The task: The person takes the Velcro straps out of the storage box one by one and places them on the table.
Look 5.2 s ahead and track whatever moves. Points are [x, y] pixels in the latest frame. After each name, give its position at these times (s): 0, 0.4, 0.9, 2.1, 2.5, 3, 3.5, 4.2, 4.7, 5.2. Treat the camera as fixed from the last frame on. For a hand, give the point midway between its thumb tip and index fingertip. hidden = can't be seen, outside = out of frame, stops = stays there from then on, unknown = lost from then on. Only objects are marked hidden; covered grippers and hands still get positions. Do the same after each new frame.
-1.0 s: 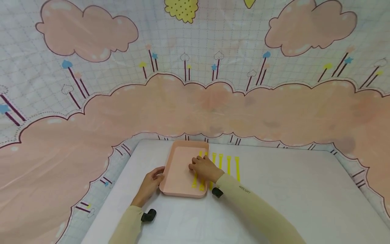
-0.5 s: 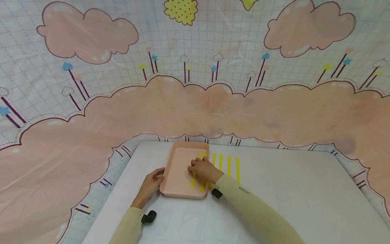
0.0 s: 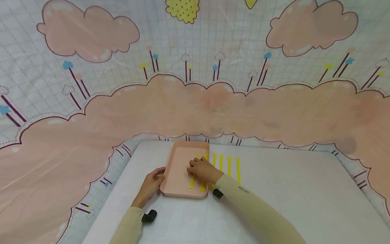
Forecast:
yellow Velcro strap: [195, 171] [193, 172] [190, 169] [193, 167] [196, 166] [203, 166] [212, 167] [222, 167] [232, 170] [242, 171]
right hand: [187, 174] [186, 173] [183, 170] [187, 167] [190, 164] [198, 159] [207, 158] [218, 159] [227, 161] [238, 162]

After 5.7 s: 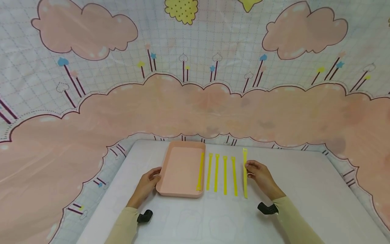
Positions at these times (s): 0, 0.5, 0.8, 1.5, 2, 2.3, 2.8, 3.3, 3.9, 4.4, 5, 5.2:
right hand: [241, 164] [241, 165] [240, 165] [240, 167] [240, 167] [240, 166] [241, 161] [237, 158] [227, 160] [217, 164] [207, 166] [202, 167]

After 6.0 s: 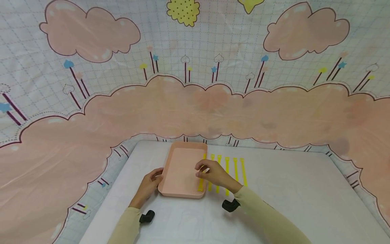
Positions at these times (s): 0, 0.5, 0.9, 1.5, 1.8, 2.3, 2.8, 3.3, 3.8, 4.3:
yellow Velcro strap: [202, 172] [202, 172] [202, 172] [202, 172] [199, 172] [198, 172] [198, 173] [199, 174] [196, 172] [193, 170]

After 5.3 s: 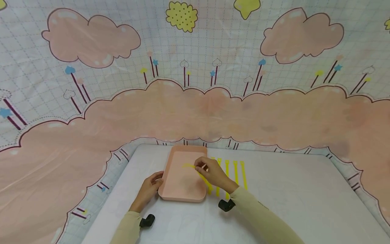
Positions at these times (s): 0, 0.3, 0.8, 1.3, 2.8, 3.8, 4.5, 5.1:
yellow Velcro strap: [199, 171] [202, 173] [209, 171] [219, 171] [252, 176] [254, 179] [254, 180] [255, 182]
right hand: [191, 168] [195, 165] [204, 163] [215, 162] [247, 167] [249, 171] stops

